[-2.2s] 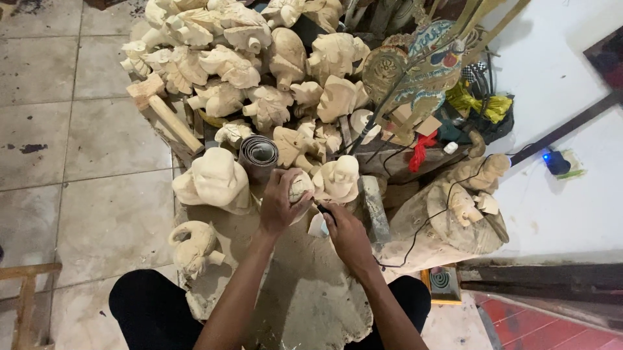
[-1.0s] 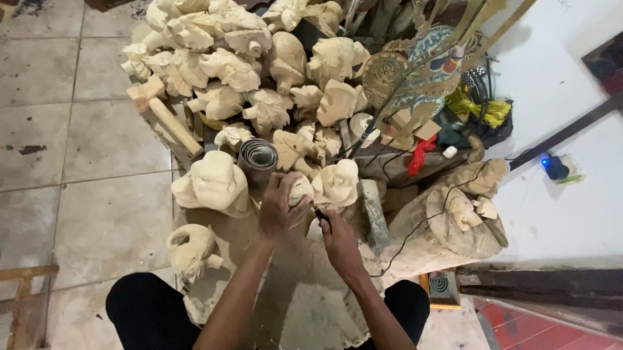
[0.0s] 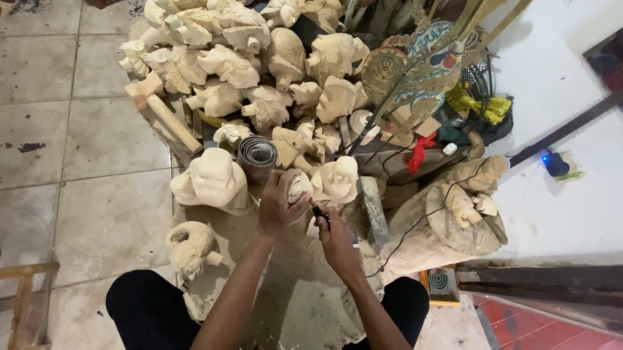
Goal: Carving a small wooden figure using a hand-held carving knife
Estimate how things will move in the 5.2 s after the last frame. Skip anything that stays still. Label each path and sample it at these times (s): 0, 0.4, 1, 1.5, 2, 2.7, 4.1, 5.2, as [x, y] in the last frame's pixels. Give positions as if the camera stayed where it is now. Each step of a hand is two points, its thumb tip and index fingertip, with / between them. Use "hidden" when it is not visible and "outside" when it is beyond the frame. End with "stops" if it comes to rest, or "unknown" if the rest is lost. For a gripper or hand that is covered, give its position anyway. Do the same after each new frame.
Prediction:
corded rotary carving tool: [322, 219] [321, 220] [321, 222] [324, 220] [326, 219] [326, 217] [326, 220] [334, 213]
left hand: [309, 193]/[298, 173] [309, 194]/[300, 172] [309, 195]/[298, 172] [308, 193]/[299, 173] [308, 193]/[299, 173] [309, 193]/[299, 171] [309, 193]/[299, 171] [302, 174]/[297, 158]

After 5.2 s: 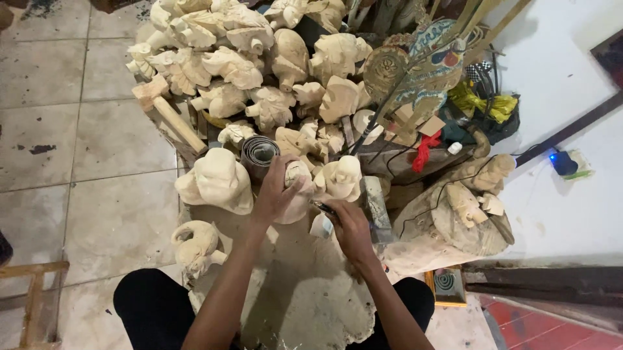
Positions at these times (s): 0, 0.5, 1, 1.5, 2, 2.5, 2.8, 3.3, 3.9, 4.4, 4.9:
corded rotary carving tool: [336, 213] [335, 204] [335, 202] [335, 200] [336, 203] [343, 206] [342, 207] [334, 201] [338, 193] stops
left hand: [304, 174]/[299, 158] [299, 170]/[298, 156] [295, 168]/[297, 155] [297, 169]/[298, 156] [295, 169]/[295, 156] [306, 171]/[296, 155] [304, 168]/[288, 154] [286, 169]/[286, 161] [303, 176]/[301, 166] [301, 176]/[301, 165] [301, 171]/[301, 165]
right hand: [325, 210]/[324, 199] [318, 202]/[315, 193] [316, 202]/[312, 192] [320, 200]/[316, 189] [320, 201]/[317, 191] [332, 202]/[330, 192] [335, 202]/[332, 190] [317, 201]/[311, 194] stops

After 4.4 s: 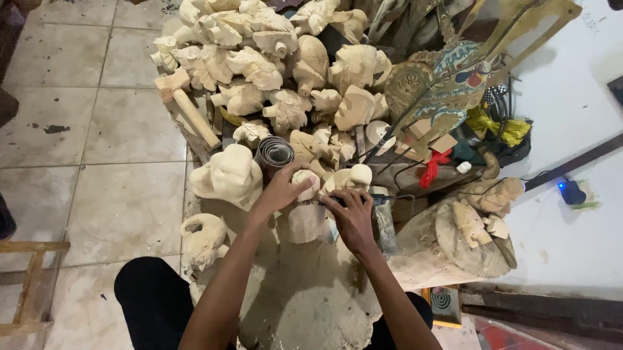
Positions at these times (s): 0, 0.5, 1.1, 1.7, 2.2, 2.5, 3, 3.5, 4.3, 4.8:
right hand: [329, 205]/[320, 197] [327, 205]/[322, 198] [331, 205]/[325, 199] [334, 205]/[327, 198] [335, 206]/[328, 199] [334, 207]/[327, 200] [338, 208]/[334, 203] [339, 207]/[335, 199] [333, 207]/[328, 199] [341, 206]/[337, 199]

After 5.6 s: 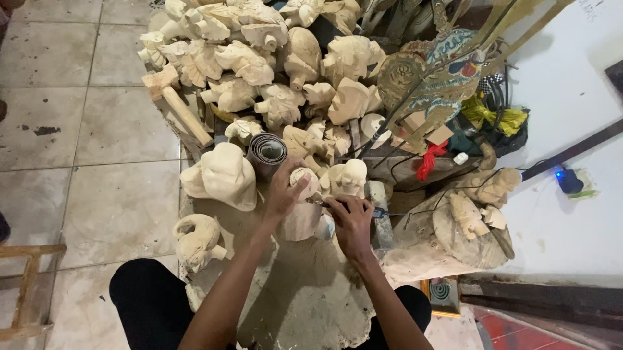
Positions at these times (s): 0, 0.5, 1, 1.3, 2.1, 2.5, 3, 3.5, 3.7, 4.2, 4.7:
right hand: [328, 205]/[325, 199] [321, 207]/[314, 199] [323, 207]/[317, 199] [329, 204]/[323, 196] [337, 201]/[333, 193] [328, 205]/[323, 197] [329, 206]/[324, 199] [340, 201]/[336, 194] [340, 202]/[336, 195] [324, 209]/[320, 201] [327, 205]/[323, 197]

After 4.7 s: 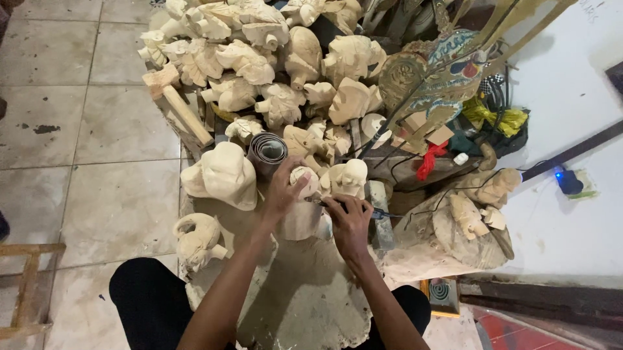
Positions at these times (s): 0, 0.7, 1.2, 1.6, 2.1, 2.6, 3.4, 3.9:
right hand: [327, 204]/[323, 196] [334, 205]/[331, 198] [321, 209]/[315, 201] [334, 205]/[330, 196] [336, 203]/[332, 196] [322, 209]/[316, 201] [339, 202]/[336, 195] [329, 207]/[326, 201]

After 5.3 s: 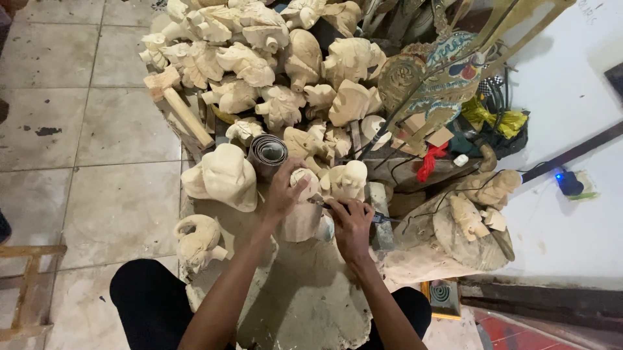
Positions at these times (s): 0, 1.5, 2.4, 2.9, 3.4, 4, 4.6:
corded rotary carving tool: [349, 210] [344, 212] [352, 209] [356, 212] [342, 223] [338, 220] [337, 222]
right hand: [330, 207]/[327, 200] [324, 210]/[321, 201] [333, 207]/[330, 199] [344, 204]/[344, 197] [327, 212]/[325, 204] stops

